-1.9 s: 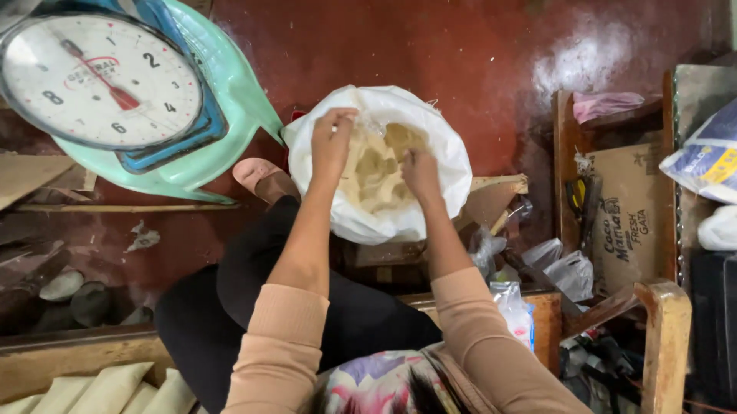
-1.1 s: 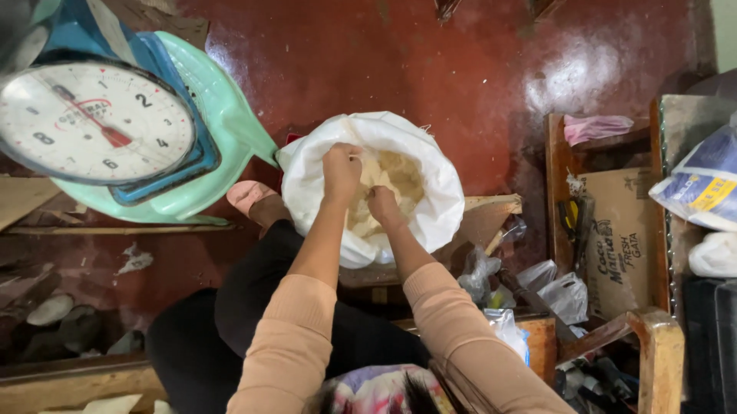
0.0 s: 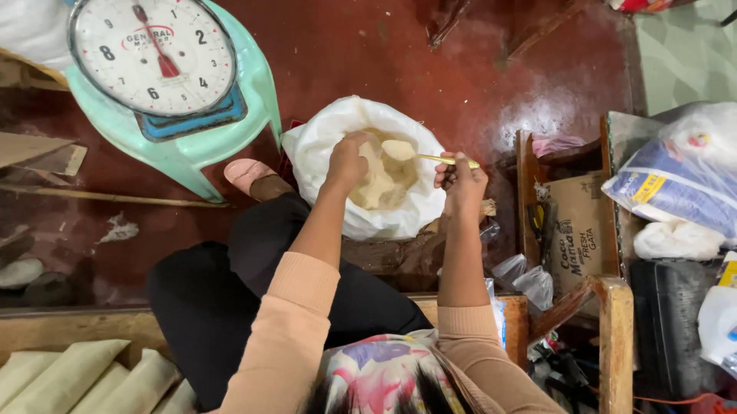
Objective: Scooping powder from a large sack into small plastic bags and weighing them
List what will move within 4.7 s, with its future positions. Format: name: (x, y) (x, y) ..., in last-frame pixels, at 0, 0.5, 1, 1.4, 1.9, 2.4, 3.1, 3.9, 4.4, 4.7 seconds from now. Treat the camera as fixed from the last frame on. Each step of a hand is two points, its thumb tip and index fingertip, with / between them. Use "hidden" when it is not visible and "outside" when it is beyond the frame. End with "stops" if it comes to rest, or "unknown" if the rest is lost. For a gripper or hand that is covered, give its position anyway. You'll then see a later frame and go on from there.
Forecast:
gold metal spoon: (424, 156) (376, 146) (375, 156) (355, 177) (381, 173) (421, 158) (398, 143) (377, 173) (373, 178) (390, 171)
small clear plastic bag: (368, 159) (363, 149) (352, 144) (352, 143) (355, 140) (365, 153) stops
left hand: (355, 158)/(371, 136) (348, 150)/(357, 131) (338, 146)/(343, 124) (337, 147)/(347, 127) (343, 151)/(348, 126) (349, 157)/(359, 137) (345, 153)/(349, 126) (347, 154)/(361, 138) (343, 151)/(357, 133) (342, 154)/(355, 134)
right hand: (459, 154)/(445, 154) (397, 150)/(389, 147) (387, 150)/(383, 153) (357, 173)/(354, 178) (401, 168)/(391, 170) (456, 156)/(439, 157) (421, 148)/(411, 142) (385, 169)/(382, 174) (385, 174)/(377, 177) (410, 172)/(400, 172)

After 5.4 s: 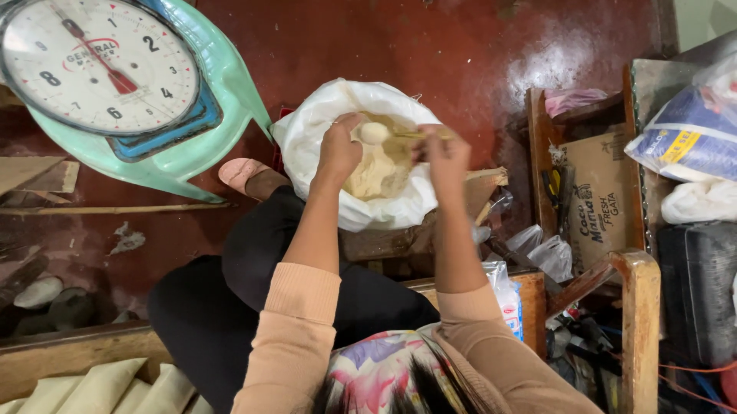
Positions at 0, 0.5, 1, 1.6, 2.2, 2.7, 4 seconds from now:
gold metal spoon: (401, 135) (409, 132) (374, 165) (392, 152) (413, 130) (374, 126) (393, 175)
small clear plastic bag: (365, 145) (357, 134) (358, 132) (354, 131) (360, 141) (353, 136) (349, 140)
left hand: (351, 146)/(360, 119) (339, 139)/(341, 113) (345, 140)/(347, 115) (345, 140)/(353, 112) (342, 141)/(352, 118) (336, 134)/(341, 110) (337, 148)/(344, 130)
right hand: (429, 131)/(418, 130) (430, 131)/(419, 130) (381, 159)/(380, 163) (412, 151)/(406, 150) (452, 120)/(435, 123) (399, 128)/(392, 125) (411, 161)/(413, 168)

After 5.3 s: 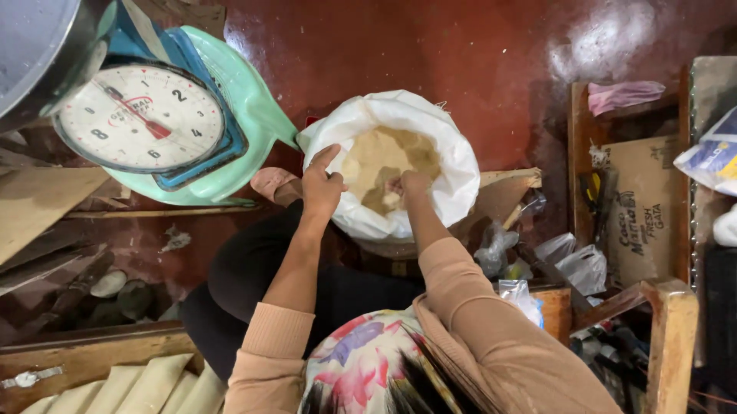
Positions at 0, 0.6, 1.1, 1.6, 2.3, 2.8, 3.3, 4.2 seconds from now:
gold metal spoon: (389, 184) (378, 148) (387, 166) (388, 170) (435, 155) (382, 155) (398, 148) (435, 154)
small clear plastic bag: (348, 169) (353, 161) (361, 157) (356, 159) (371, 164) (365, 162) (371, 156) (374, 147)
left hand: (335, 176)/(337, 146) (341, 169)/(338, 139) (346, 165)/(346, 134) (351, 172)/(353, 137) (358, 176)/(366, 145) (358, 172)/(365, 143) (362, 162)/(369, 136) (366, 153)/(372, 135)
right hand: (402, 173)/(394, 178) (383, 147)/(379, 145) (393, 162)/(390, 163) (394, 168)/(393, 171) (472, 136)/(450, 145) (394, 153)/(389, 156) (405, 131)/(405, 140) (475, 128)/(451, 141)

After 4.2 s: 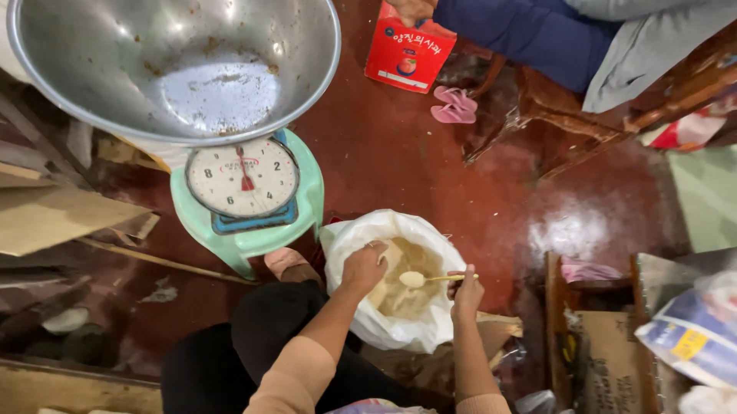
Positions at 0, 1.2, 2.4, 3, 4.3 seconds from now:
gold metal spoon: (435, 278) (441, 259) (417, 283) (440, 263) (392, 288)
small clear plastic bag: (389, 256) (395, 270) (386, 255) (390, 260) (382, 254)
right hand: (471, 265)/(450, 271) (462, 246)/(450, 255) (434, 276)/(422, 285) (473, 261)/(455, 270) (399, 281)/(394, 288)

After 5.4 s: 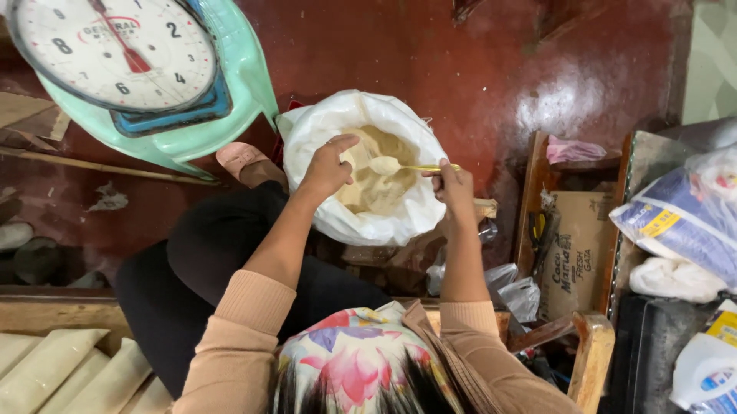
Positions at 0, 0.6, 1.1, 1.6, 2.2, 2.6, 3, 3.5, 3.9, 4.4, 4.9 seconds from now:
gold metal spoon: (412, 168) (363, 154) (402, 163) (372, 171) (403, 167) (405, 149) (354, 155) (412, 153) (409, 156) (406, 159) (404, 161)
left hand: (342, 165)/(356, 138) (344, 164)/(352, 134) (339, 154)/(350, 131) (337, 157)/(349, 133) (340, 164)/(354, 135) (341, 167)/(357, 132) (339, 158)/(356, 131) (343, 155)/(358, 132) (348, 151)/(359, 135) (357, 154)/(373, 137) (352, 153)/(367, 130)
right hand: (444, 159)/(426, 172) (372, 164)/(371, 163) (413, 153)/(413, 162) (375, 163)/(374, 174) (433, 164)/(417, 174) (434, 137)/(423, 164) (357, 157)/(360, 160) (439, 150)/(424, 163) (392, 143)/(393, 149) (385, 153)/(386, 152) (427, 167)/(411, 171)

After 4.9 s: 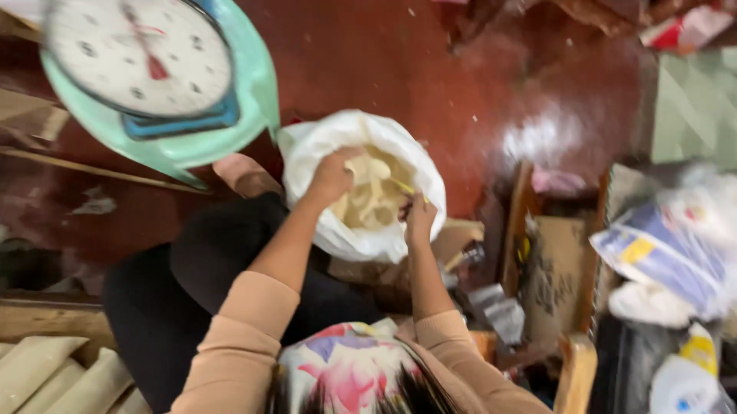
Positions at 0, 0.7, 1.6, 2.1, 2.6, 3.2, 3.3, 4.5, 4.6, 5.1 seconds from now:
gold metal spoon: (397, 183) (409, 170) (395, 182) (370, 189) (386, 185) (399, 161) (385, 161) (358, 190) (362, 187) (387, 182)
left hand: (348, 172)/(364, 151) (344, 173)/(366, 145) (341, 160)/(357, 150) (340, 167)/(354, 151) (338, 166)/(355, 146) (339, 164)/(357, 140) (340, 164)/(357, 141) (332, 162)/(354, 141) stops
right hand: (419, 190)/(404, 192) (442, 168)/(422, 177) (404, 179)/(402, 184) (375, 183)/(369, 192) (408, 185)/(395, 191) (425, 160)/(411, 170) (405, 161)/(398, 169) (364, 184)/(357, 194) (372, 185)/(364, 194) (403, 181)/(393, 188)

